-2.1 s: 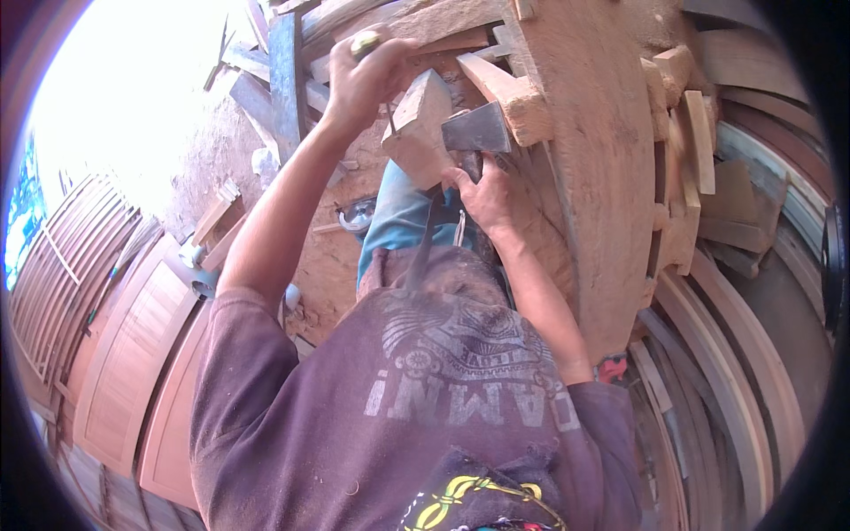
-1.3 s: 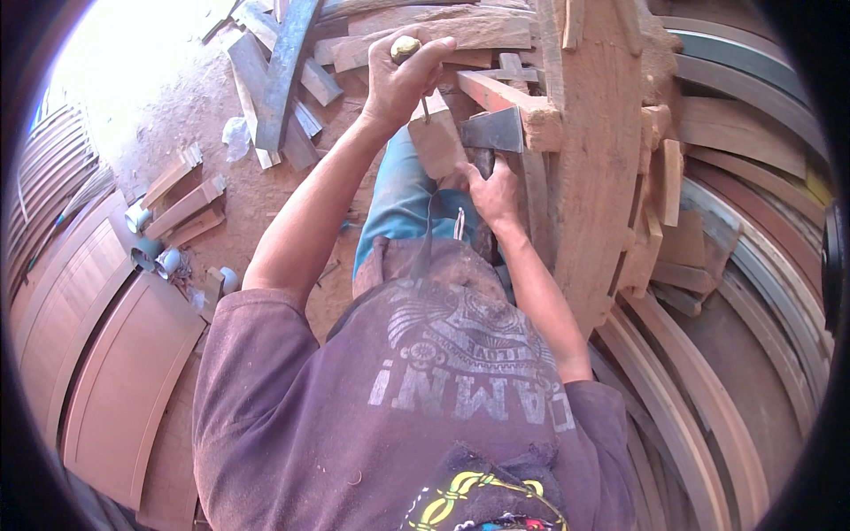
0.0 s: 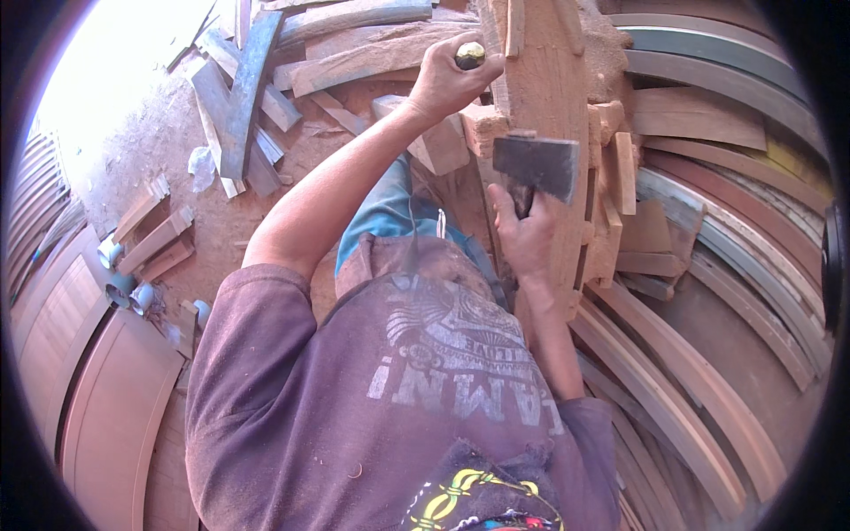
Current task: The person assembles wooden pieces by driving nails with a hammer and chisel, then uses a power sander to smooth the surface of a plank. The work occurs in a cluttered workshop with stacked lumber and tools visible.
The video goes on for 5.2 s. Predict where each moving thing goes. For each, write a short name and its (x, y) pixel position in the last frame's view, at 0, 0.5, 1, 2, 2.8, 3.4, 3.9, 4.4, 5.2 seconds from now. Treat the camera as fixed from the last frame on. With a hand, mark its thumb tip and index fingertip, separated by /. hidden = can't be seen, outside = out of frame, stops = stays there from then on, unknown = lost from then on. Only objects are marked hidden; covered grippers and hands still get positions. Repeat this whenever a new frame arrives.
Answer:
hatchet with dark handle: (533, 173) (505, 50) (467, 209) (453, 190) (494, 229) (528, 236) (558, 212) (546, 208) (571, 122)
yellow and black screwdriver: (469, 57) (473, 79) (472, 77) (422, 57) (477, 193) (487, 174) (487, 174) (481, 159) (464, 86)
left hand: (504, 58)/(485, 62) (503, 87)/(497, 78) (506, 88)/(485, 98) (479, 66)/(456, 76) (511, 216)/(490, 204) (521, 184)/(499, 178) (511, 184)/(509, 164) (515, 169)/(501, 160) (500, 91)/(479, 99)
right hand: (492, 188)/(505, 193) (495, 93)/(518, 89) (454, 234)/(469, 224) (437, 217)/(448, 220) (461, 251)/(485, 228) (496, 247)/(512, 237) (525, 221)/(537, 206) (513, 226)/(527, 211) (533, 152)/(546, 142)

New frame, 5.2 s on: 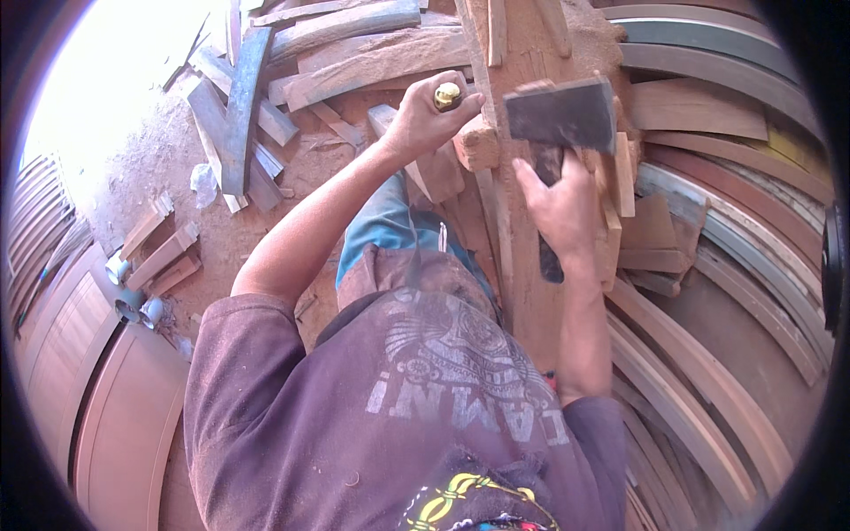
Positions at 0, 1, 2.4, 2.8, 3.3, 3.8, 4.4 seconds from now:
hatchet with dark handle: (556, 126) (545, 228) (600, 204) (520, 144) (551, 212) (549, 230) (553, 234)
yellow and black screwdriver: (446, 97) (400, 105) (435, 149) (440, 151) (418, 161) (396, 170) (381, 184)
left hand: (482, 100)/(463, 109) (430, 90)/(428, 93) (472, 137)/(447, 146) (463, 135)/(445, 133) (475, 176)/(443, 161) (396, 185)/(406, 176) (377, 208)/(386, 203)
right hand: (519, 161)/(532, 149) (514, 246)/(519, 256) (555, 218)/(562, 214) (510, 189)/(524, 176) (523, 237)/(530, 232) (524, 249)/(532, 245) (529, 252)/(534, 252)

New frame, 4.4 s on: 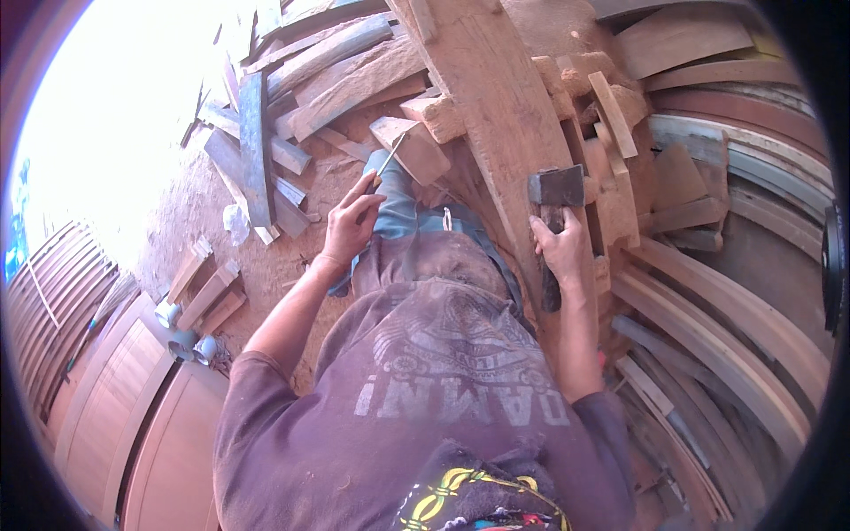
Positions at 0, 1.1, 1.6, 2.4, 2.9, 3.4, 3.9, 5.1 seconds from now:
hatchet with dark handle: (555, 194) (567, 209) (569, 221) (563, 203) (560, 232) (517, 226) (518, 221) (530, 178)
yellow and black screwdriver: (375, 179) (392, 130) (362, 140) (449, 151) (469, 190) (462, 168) (454, 179) (389, 64)
left hand: (376, 203)/(382, 196) (417, 146)/(405, 142) (371, 163)/(370, 140) (464, 155)/(457, 134) (487, 213)/(489, 193) (494, 173)/(480, 171) (478, 183)/(472, 177) (433, 48)/(419, 67)
right hand: (534, 217)/(542, 217) (543, 229)/(555, 228) (547, 235)/(557, 231) (539, 222)/(546, 233) (522, 246)/(531, 254) (491, 227)/(499, 226) (492, 236)/(505, 231) (496, 201)/(512, 195)

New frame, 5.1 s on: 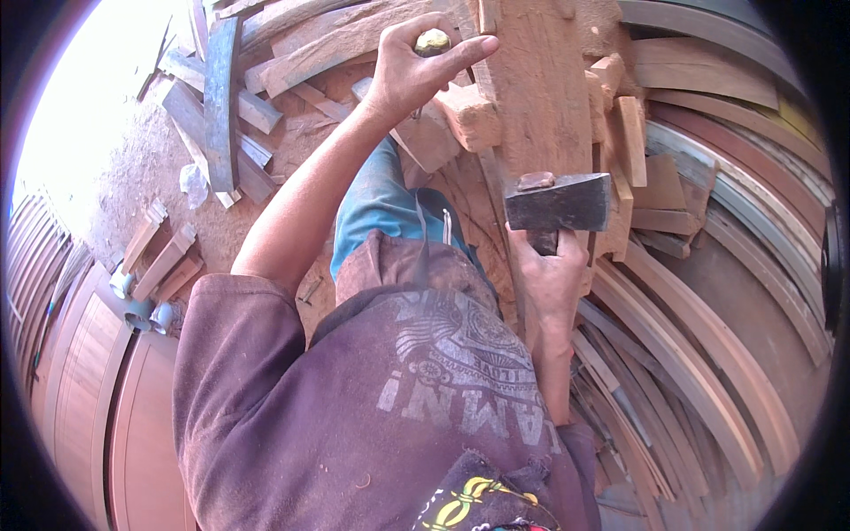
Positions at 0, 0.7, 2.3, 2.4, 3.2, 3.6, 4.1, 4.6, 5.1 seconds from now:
hatchet with dark handle: (554, 207) (561, 204) (798, 151) (550, 42) (580, 88) (561, 223) (530, 244) stops
yellow and black screwdriver: (429, 48) (428, 44) (445, 66) (449, 68) (456, 90) (438, 99) (436, 84) (353, 98) (410, 121)
squared wooden beam: (421, 135) (421, 135) (421, 135) (421, 135) (421, 135) (421, 135) (406, 131) (342, 146) (328, 142)
left hand: (496, 47)/(464, 59) (486, 43)/(464, 62) (490, 86)/(467, 85) (491, 89)/(469, 87) (485, 112)/(462, 109) (478, 125)/(455, 102) (437, 152)/(392, 109) (388, 167)/(319, 157) (382, 172)/(325, 147)
right hand: (515, 225)/(531, 218) (521, 223)/(536, 215) (596, 77)/(620, 60) (538, 95)/(570, 66) (541, 136)/(555, 124) (533, 237)/(549, 238) (515, 168)/(547, 135) (275, 150)/(291, 122) (346, 141)/(356, 126)

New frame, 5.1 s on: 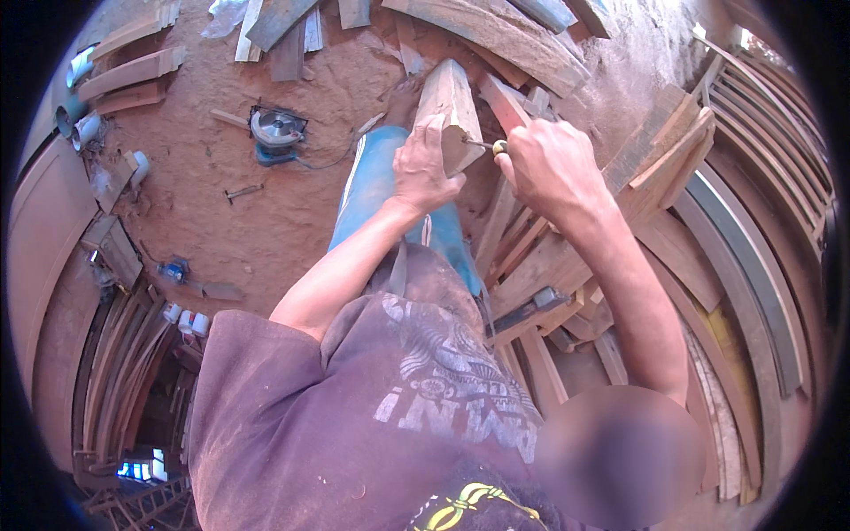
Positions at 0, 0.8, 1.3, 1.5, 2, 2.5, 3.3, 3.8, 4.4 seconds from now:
yellow and black screwdriver: (502, 149) (509, 169) (495, 177) (491, 176) (483, 157) (467, 139) (508, 130) (499, 134) (500, 154)
squared wooden beam: (449, 113) (457, 103) (460, 93) (463, 89) (478, 88) (486, 71) (483, 50) (488, 62) (492, 79)
left hand: (461, 171)/(442, 114) (466, 150)/(470, 104) (460, 137)/(471, 91) (459, 131)/(470, 87) (472, 109)/(479, 64) (480, 84)/(484, 41) (492, 67)/(482, 30) (494, 83)/(478, 37) (497, 104)/(480, 40)
right hand: (511, 159)/(524, 155) (519, 182)/(530, 185) (507, 183)/(516, 186) (502, 182)/(510, 182) (492, 164)/(502, 161) (470, 138)/(483, 138) (526, 135)/(538, 111) (519, 133)/(532, 114) (509, 147)/(500, 149)

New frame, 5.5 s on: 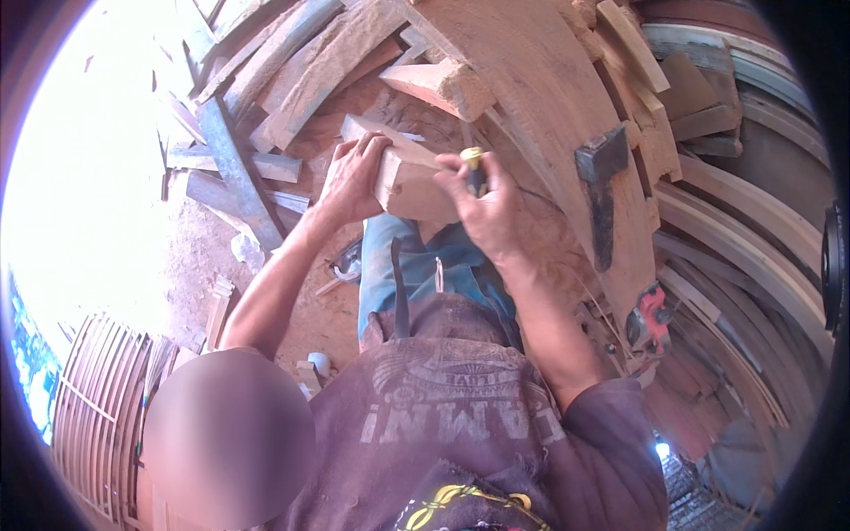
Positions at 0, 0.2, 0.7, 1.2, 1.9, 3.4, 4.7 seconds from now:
yellow and black screwdriver: (473, 162) (571, 193) (568, 191) (611, 275) (609, 277) (617, 216) (635, 313)
squared wooden beam: (406, 173) (436, 174) (605, 465) (697, 378) (605, 142) (627, 207) (636, 184)
red power sander: (649, 321) (649, 321) (649, 321) (649, 321) (649, 321) (631, 295) hidden
left hand: (397, 197)/(393, 142) (430, 216)/(384, 148) (568, 458)/(554, 502) (669, 387)/(741, 388) (583, 225)/(627, 206) (615, 229)/(619, 203) (624, 264)/(621, 274)
right hand: (442, 177)/(457, 169) (526, 193)/(530, 190) (565, 200)/(590, 175) (599, 276)/(627, 273) (594, 276)/(621, 273) (626, 319)/(644, 309) (587, 181)/(590, 176)

